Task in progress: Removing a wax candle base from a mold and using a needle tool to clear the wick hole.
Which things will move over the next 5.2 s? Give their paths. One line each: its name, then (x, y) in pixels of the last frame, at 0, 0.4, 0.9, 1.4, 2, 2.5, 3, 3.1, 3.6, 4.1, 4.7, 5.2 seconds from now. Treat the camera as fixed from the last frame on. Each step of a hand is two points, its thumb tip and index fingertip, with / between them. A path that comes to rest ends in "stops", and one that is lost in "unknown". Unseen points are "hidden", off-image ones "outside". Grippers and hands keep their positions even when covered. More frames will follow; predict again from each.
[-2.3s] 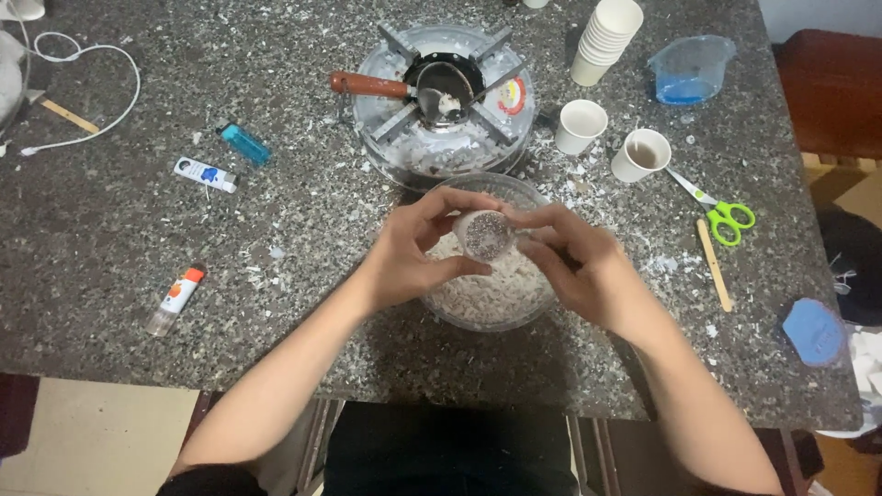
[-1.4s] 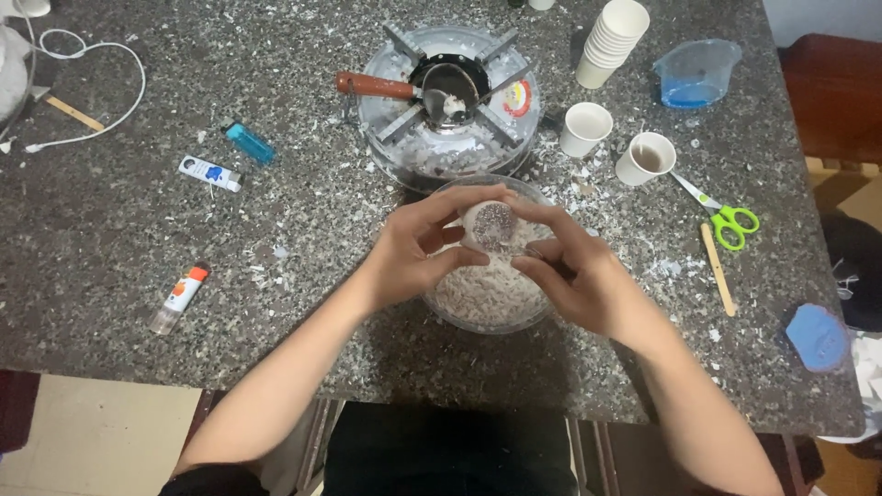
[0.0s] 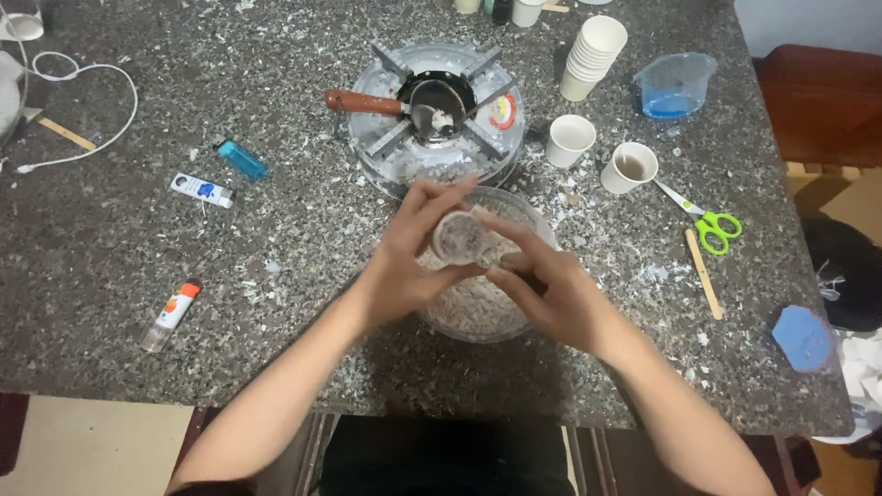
left hand: (484, 276)/(476, 182) (484, 264)/(477, 203) (485, 272)/(485, 212) (472, 260)/(471, 188) (482, 261)/(475, 191) (481, 268)/(468, 210) (482, 275)/(475, 220) (480, 277)/(476, 220) (479, 259)/(483, 195) (478, 259)/(479, 192) (479, 272)/(485, 203) (473, 268)/(478, 199)
right hand: (493, 278)/(481, 220) (494, 277)/(484, 217) (495, 275)/(492, 239) (499, 265)/(490, 212) (489, 271)/(486, 214) (495, 272)/(488, 225) (502, 274)/(495, 241) (503, 271)/(496, 242) (500, 255)/(494, 215) (484, 280)/(486, 207) (494, 274)/(485, 230) (504, 260)/(489, 226)

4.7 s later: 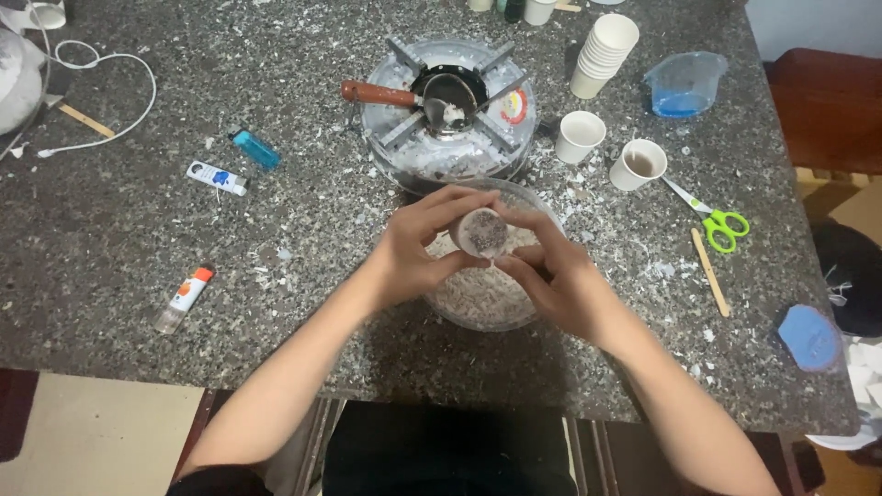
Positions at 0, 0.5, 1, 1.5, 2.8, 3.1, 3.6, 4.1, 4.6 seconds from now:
left hand: (490, 260)/(498, 191) (484, 255)/(491, 188) (487, 265)/(475, 201) (486, 265)/(468, 216) (485, 263)/(488, 203) (485, 267)/(492, 205) (485, 274)/(497, 216) (489, 261)/(477, 199) (490, 261)/(479, 206)
right hand: (505, 263)/(497, 219) (515, 249)/(501, 215) (495, 271)/(489, 215) (497, 268)/(490, 214) (500, 262)/(494, 213) (509, 262)/(501, 229) (509, 262)/(504, 240) (531, 236)/(530, 202) (495, 274)/(493, 209)

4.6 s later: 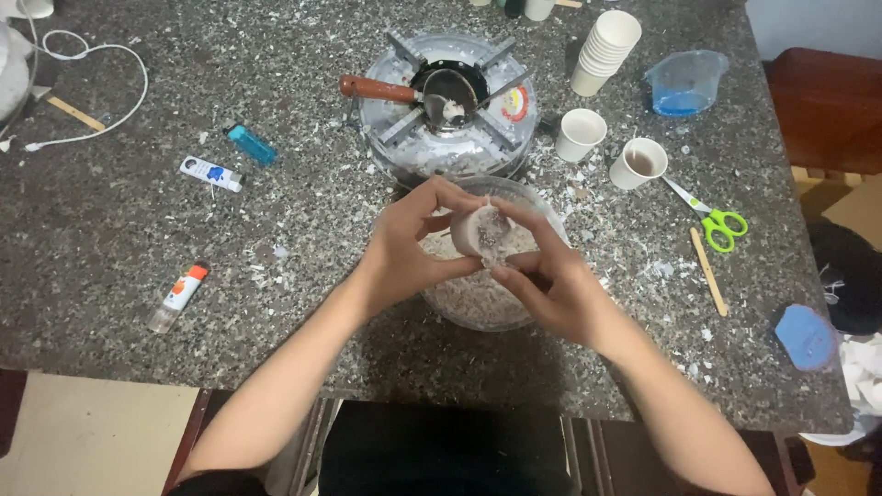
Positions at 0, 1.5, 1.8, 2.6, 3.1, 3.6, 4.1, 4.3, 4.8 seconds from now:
left hand: (492, 261)/(481, 205) (492, 261)/(476, 210) (494, 267)/(478, 217) (497, 266)/(483, 213) (497, 271)/(488, 218) (493, 278)/(491, 224) (497, 264)/(494, 204) (478, 247)/(488, 191) (488, 251)/(490, 187)
right hand: (497, 274)/(495, 208) (502, 270)/(495, 208) (503, 271)/(501, 225) (508, 268)/(495, 209) (514, 273)/(504, 230) (514, 263)/(506, 236) (513, 253)/(506, 225) (513, 254)/(504, 222) (517, 257)/(509, 212)

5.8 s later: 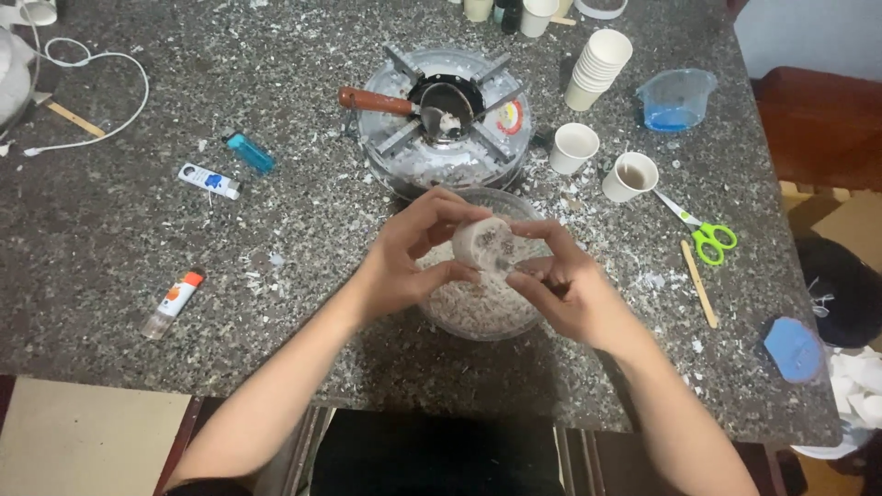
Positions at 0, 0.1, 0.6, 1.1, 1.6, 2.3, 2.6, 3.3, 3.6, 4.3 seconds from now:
small round wax candle: (484, 244) (482, 245) (484, 258) (459, 203) (464, 210) (465, 220) (466, 226) (472, 240) stops
small thin metal tool: (518, 267) (520, 266) (526, 256) (533, 246) (507, 223) (503, 247) (498, 252) (505, 237) hidden hidden
left hand: (483, 277)/(486, 216) (482, 277)/(488, 215) (482, 287)/(491, 229) (438, 201)/(467, 157) (471, 243)/(464, 176) (480, 256)/(469, 191) (480, 260)/(469, 199) (486, 277)/(485, 213) (480, 268)/(479, 205) (479, 271)/(480, 208)
right hand: (514, 281)/(511, 236) (517, 278)/(510, 237) (518, 277)/(513, 252) (499, 258)/(491, 200) (504, 226)/(487, 180) (491, 260)/(489, 200) (486, 260)/(486, 203) (510, 245)/(498, 222) (498, 260)/(492, 223) (499, 256)/(490, 220)

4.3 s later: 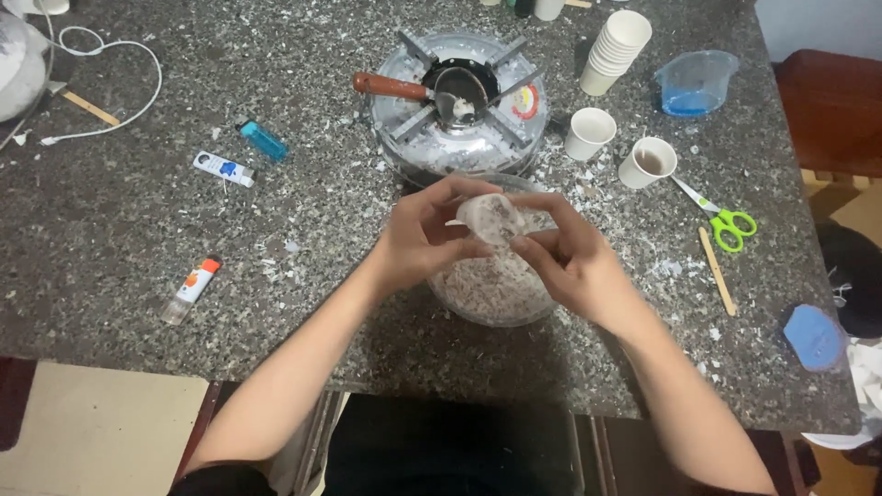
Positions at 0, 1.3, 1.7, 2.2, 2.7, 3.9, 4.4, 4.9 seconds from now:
left hand: (498, 256)/(499, 192) (469, 224)/(501, 176) (469, 218)/(509, 185) (476, 220)/(496, 161) (499, 254)/(498, 193) (491, 261)/(495, 205) (493, 250)/(495, 188) (496, 244)/(506, 181)
right hand: (518, 242)/(508, 205) (521, 248)/(508, 198) (506, 259)/(498, 202) (508, 241)/(501, 177) (515, 253)/(506, 192) (515, 253)/(507, 214) (518, 246)/(509, 201) (514, 250)/(513, 207)

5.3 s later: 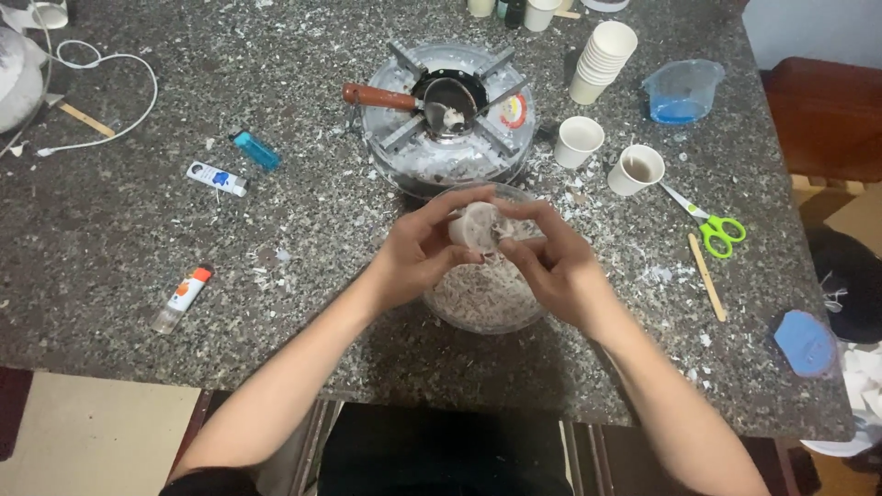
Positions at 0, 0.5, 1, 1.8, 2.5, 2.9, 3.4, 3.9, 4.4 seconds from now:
small round wax candle: (477, 227) (475, 233) (477, 236) (478, 241) (470, 228) (468, 228) (477, 239) (473, 248) (471, 216)
small thin metal tool: hidden hidden (504, 246) (504, 248) hidden hidden hidden (498, 268) (508, 223)
left hand: (484, 258)/(492, 190) (479, 253)/(493, 185) (486, 266)/(492, 200) (488, 271)/(489, 212) (460, 241)/(492, 195) (450, 230)/(491, 191) (450, 230)/(499, 194) (448, 229)/(505, 228) (480, 251)/(463, 196)
right hand: (507, 243)/(501, 212) (506, 257)/(493, 210) (501, 242)/(486, 203) (512, 253)/(501, 230) (502, 248)/(493, 215) (498, 258)/(492, 213) (500, 265)/(492, 222) (501, 271)/(497, 240) (522, 235)/(509, 229)

